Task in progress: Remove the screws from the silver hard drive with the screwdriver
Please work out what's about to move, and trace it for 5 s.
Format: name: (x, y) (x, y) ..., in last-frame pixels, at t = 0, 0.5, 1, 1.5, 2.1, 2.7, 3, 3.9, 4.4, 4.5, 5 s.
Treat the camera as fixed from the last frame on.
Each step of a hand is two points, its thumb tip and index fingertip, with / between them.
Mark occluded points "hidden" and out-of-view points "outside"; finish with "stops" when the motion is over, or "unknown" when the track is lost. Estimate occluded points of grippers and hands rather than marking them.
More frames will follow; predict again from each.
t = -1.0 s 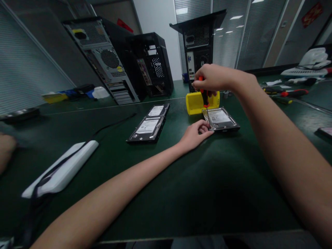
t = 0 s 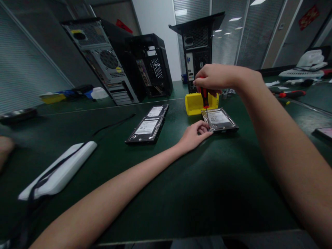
right hand: (196, 85)/(200, 93) (196, 84)/(203, 91) (191, 87)/(201, 94) (193, 86)/(200, 93) (190, 90)/(191, 89) (189, 91)/(197, 93) (189, 87)/(196, 93) (190, 87)/(193, 92) stops

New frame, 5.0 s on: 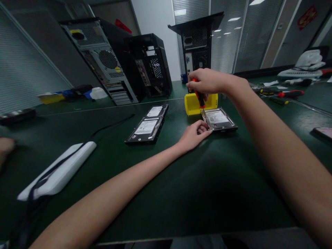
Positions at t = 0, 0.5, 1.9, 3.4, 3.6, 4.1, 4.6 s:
right hand: (188, 87)/(191, 92) (185, 89)/(193, 94) (189, 89)/(190, 92) (186, 91)/(190, 94) (186, 90)/(190, 94) (183, 91)/(192, 96) (188, 88)/(190, 94)

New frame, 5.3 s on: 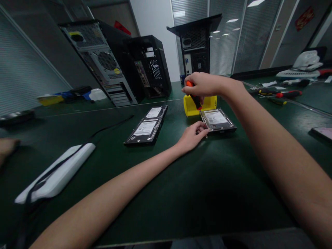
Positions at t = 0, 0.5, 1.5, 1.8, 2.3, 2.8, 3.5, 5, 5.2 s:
right hand: (184, 93)/(189, 95) (185, 93)/(190, 95) (184, 93)/(191, 95) (182, 94)/(192, 97) (186, 96)/(186, 94) (182, 93)/(191, 97) (186, 91)/(188, 95) (185, 85)/(190, 97) (184, 85)/(187, 98)

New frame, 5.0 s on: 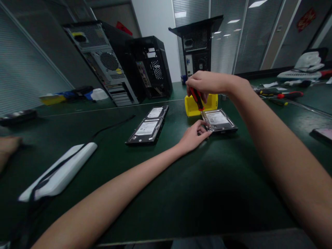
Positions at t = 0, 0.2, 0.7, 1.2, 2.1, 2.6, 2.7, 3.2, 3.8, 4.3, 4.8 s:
right hand: (187, 85)/(192, 97) (186, 86)/(189, 98) (183, 87)/(189, 98) (185, 87)/(192, 98) (184, 91)/(192, 97) (180, 92)/(192, 97) (180, 92)/(192, 97) (182, 91)/(192, 96) (182, 90)/(193, 97) (182, 91)/(193, 97) (184, 88)/(191, 97)

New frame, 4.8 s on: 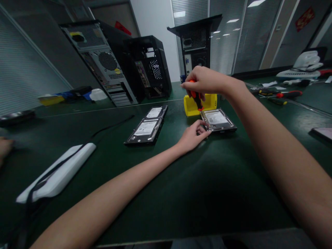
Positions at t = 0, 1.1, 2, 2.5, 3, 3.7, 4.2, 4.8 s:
right hand: (182, 88)/(190, 97) (187, 87)/(192, 97) (188, 86)/(192, 96) (190, 88)/(191, 96) (185, 90)/(192, 98) (183, 90)/(192, 98) (179, 90)/(196, 95) (182, 90)/(192, 97)

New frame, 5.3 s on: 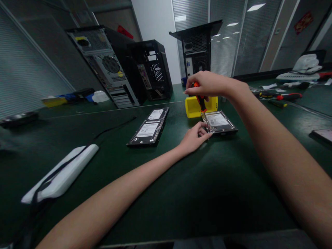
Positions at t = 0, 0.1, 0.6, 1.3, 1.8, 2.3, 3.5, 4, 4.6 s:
right hand: (187, 94)/(189, 94) (187, 95)/(189, 94) (185, 86)/(194, 98) (190, 93)/(191, 98) (189, 93)/(190, 100) (189, 94)/(193, 103) (189, 96)/(186, 91) (187, 96)/(193, 100) (185, 94)/(197, 101)

